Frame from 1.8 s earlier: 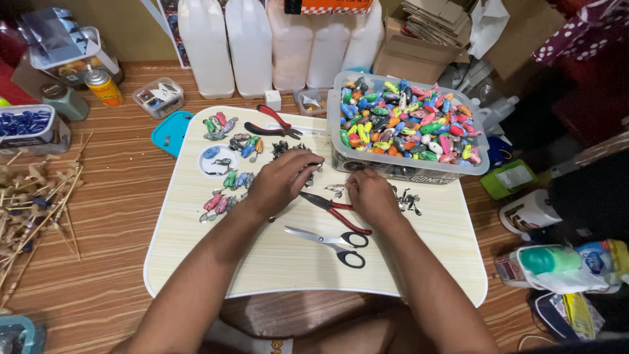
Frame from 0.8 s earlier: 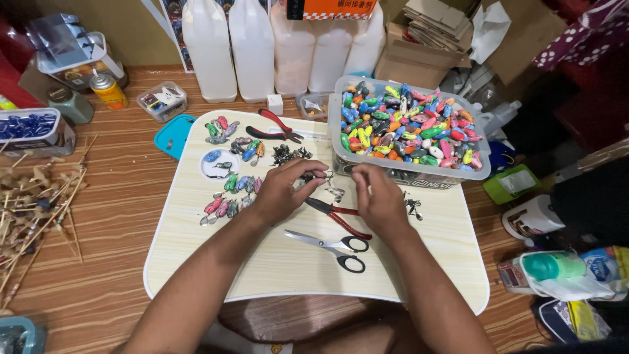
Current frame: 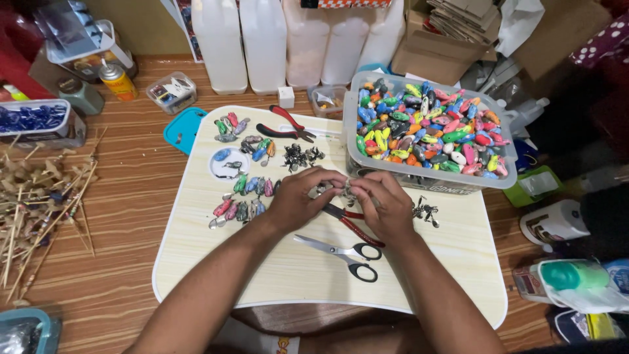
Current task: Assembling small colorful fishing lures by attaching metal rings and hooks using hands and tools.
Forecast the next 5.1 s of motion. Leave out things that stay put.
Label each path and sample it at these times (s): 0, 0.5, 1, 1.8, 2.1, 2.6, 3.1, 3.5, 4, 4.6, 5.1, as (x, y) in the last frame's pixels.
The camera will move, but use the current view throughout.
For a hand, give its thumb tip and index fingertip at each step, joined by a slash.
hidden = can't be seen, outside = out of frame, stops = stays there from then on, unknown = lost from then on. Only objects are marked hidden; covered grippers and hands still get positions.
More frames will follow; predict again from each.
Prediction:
metal hook with spinner blade: (341, 187) (340, 189) (344, 186) (347, 187) (347, 180) (352, 168) (352, 168) (351, 168) (348, 173) (351, 166) (355, 174)
thin metal wire: (350, 184) hidden hidden (355, 181) (357, 177) (365, 166) (363, 170) (363, 170) (361, 172) (358, 163) (360, 169)
left hand: (338, 192)/(344, 180) (340, 192)/(346, 182) (338, 192)/(344, 180) (342, 194)/(344, 185) (340, 185)/(342, 175) (352, 174)/(351, 162) (349, 173)/(352, 161) (349, 173)/(352, 162) (351, 173)/(349, 159) (350, 182)/(351, 162) (354, 182)/(355, 167)
right hand: (354, 188)/(350, 182) (354, 190)/(350, 185) (354, 190)/(353, 184) (358, 190)/(358, 183) (358, 191)/(359, 183) (407, 177)/(389, 176) (408, 188)/(392, 191) (407, 191)/(391, 192) (399, 196)/(381, 194) (363, 177)/(357, 165) (362, 178)/(358, 170)

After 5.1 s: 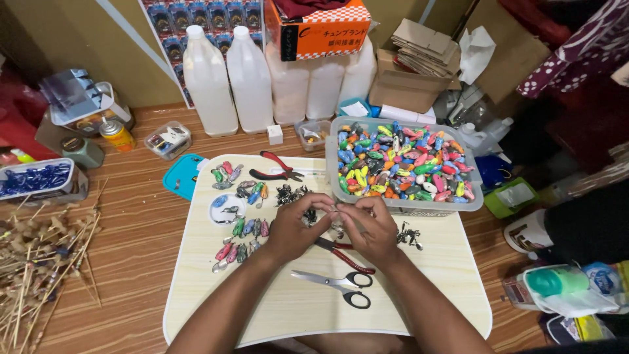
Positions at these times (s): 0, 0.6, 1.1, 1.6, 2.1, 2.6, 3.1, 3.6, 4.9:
left hand: (335, 217)/(335, 204) (333, 218)/(335, 203) (332, 217)/(334, 202) (329, 212)/(331, 206) (327, 212)/(329, 214) (326, 213)/(328, 215) (325, 210)/(328, 213) (326, 210)/(329, 215) (331, 216)/(330, 204)
right hand: (342, 212)/(337, 205) (343, 212)/(338, 206) (342, 212)/(340, 207) (342, 212)/(340, 208) (340, 214)/(339, 211) (338, 216)/(336, 211) (333, 215)/(334, 210) (333, 214)/(333, 210) (357, 204)/(355, 202)

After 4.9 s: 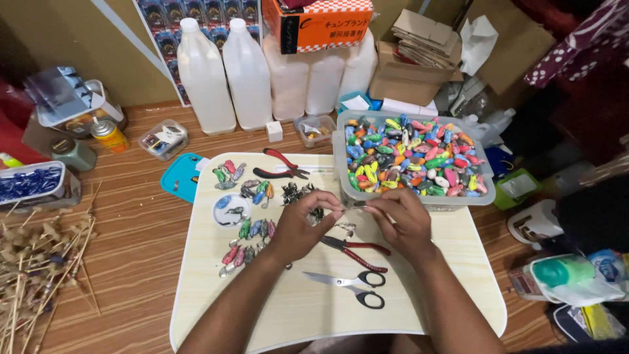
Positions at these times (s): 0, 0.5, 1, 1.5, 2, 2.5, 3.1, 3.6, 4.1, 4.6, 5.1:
metal hook with spinner blade: (345, 208) (354, 198) (435, 200) (411, 206) (385, 213) (353, 205) (359, 213) (351, 211) hidden hidden hidden
dark gray-green lure body: hidden hidden hidden hidden (349, 178) (336, 190) (346, 198) (342, 200) (344, 197) (346, 201) (352, 208)
thin metal wire: (358, 207) (371, 200) (451, 193) hidden hidden hidden hidden hidden (356, 210) (358, 213) (360, 216)
left hand: (341, 217)/(339, 205) (348, 205)/(347, 191) (415, 188)/(422, 179) (424, 179)/(429, 169) (350, 189)/(343, 157) (332, 186)/(335, 169) (351, 212)/(343, 183) (341, 198)/(339, 180) (332, 201)/(342, 183) (334, 202)/(345, 188) (339, 207)/(351, 197)
right hand: (367, 204)/(365, 202) (384, 209)/(387, 207) (463, 200)/(468, 198) (470, 171)/(465, 170) (384, 193)/(381, 188) (361, 204)/(361, 196) (369, 202)/(368, 196) (360, 215)/(361, 209) (362, 221)/(364, 212) stops

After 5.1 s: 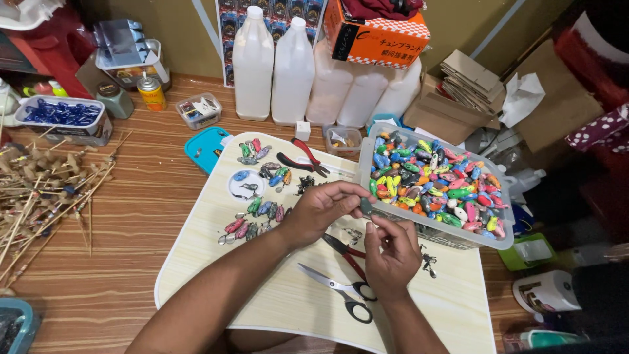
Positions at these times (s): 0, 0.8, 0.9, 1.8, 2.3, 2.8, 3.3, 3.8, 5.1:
left hand: (354, 202)/(368, 196) (355, 211)/(368, 204) (355, 211)/(366, 203) (355, 213)/(367, 205) (356, 214)/(365, 209) (355, 210)/(367, 203) (360, 219)/(360, 201) (360, 224)/(360, 204) (356, 214)/(366, 196)
right hand: (370, 227)/(374, 218) (368, 229)/(374, 222) (368, 229)/(374, 223) (367, 229)/(373, 223) (366, 231)/(369, 226) (361, 228)/(365, 222) (354, 232)/(359, 226) (353, 232)/(358, 224) (368, 217)/(372, 201)

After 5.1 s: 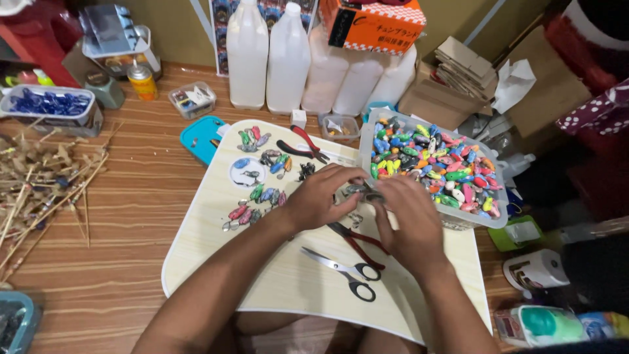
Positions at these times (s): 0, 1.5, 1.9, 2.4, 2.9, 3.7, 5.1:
metal hook with spinner blade: (354, 193) (345, 203) (342, 206) (343, 206) (358, 195) (362, 194) (372, 197)
dark gray-green lure body: (368, 191) (356, 201) (353, 203) (354, 203) (369, 196) (376, 196) (383, 198)
left hand: (358, 194)/(368, 175) (362, 212)/(364, 203) (360, 215)/(360, 206) (358, 213)/(361, 205) (365, 212)/(374, 186) (365, 195)/(364, 187) (367, 199)/(369, 196)
right hand: (371, 196)/(375, 180) (377, 211)/(376, 208) (381, 210)/(377, 216) (388, 212)/(382, 216) (377, 205)/(376, 193) (385, 200)/(384, 192) (386, 205)/(387, 194)

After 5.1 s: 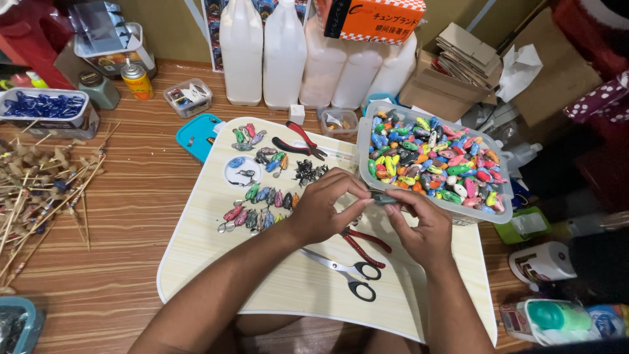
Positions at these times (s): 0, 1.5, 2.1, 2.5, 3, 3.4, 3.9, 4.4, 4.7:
metal hook with spinner blade: (371, 198) (374, 204) (375, 202) (374, 201) (377, 205) (380, 208) (376, 203) (382, 206) (382, 207)
left hand: (366, 201)/(368, 197) (367, 198)/(376, 193) (366, 197)/(376, 192) (365, 202)/(373, 191) (371, 206)/(381, 196) stops
right hand: (387, 206)/(387, 194) (388, 205)/(389, 197) (392, 202)/(394, 195) (393, 200)/(394, 193) (387, 203)/(383, 204) (392, 203)/(393, 197) (401, 200)/(401, 199) (408, 197)/(408, 197) (406, 196)/(406, 195)

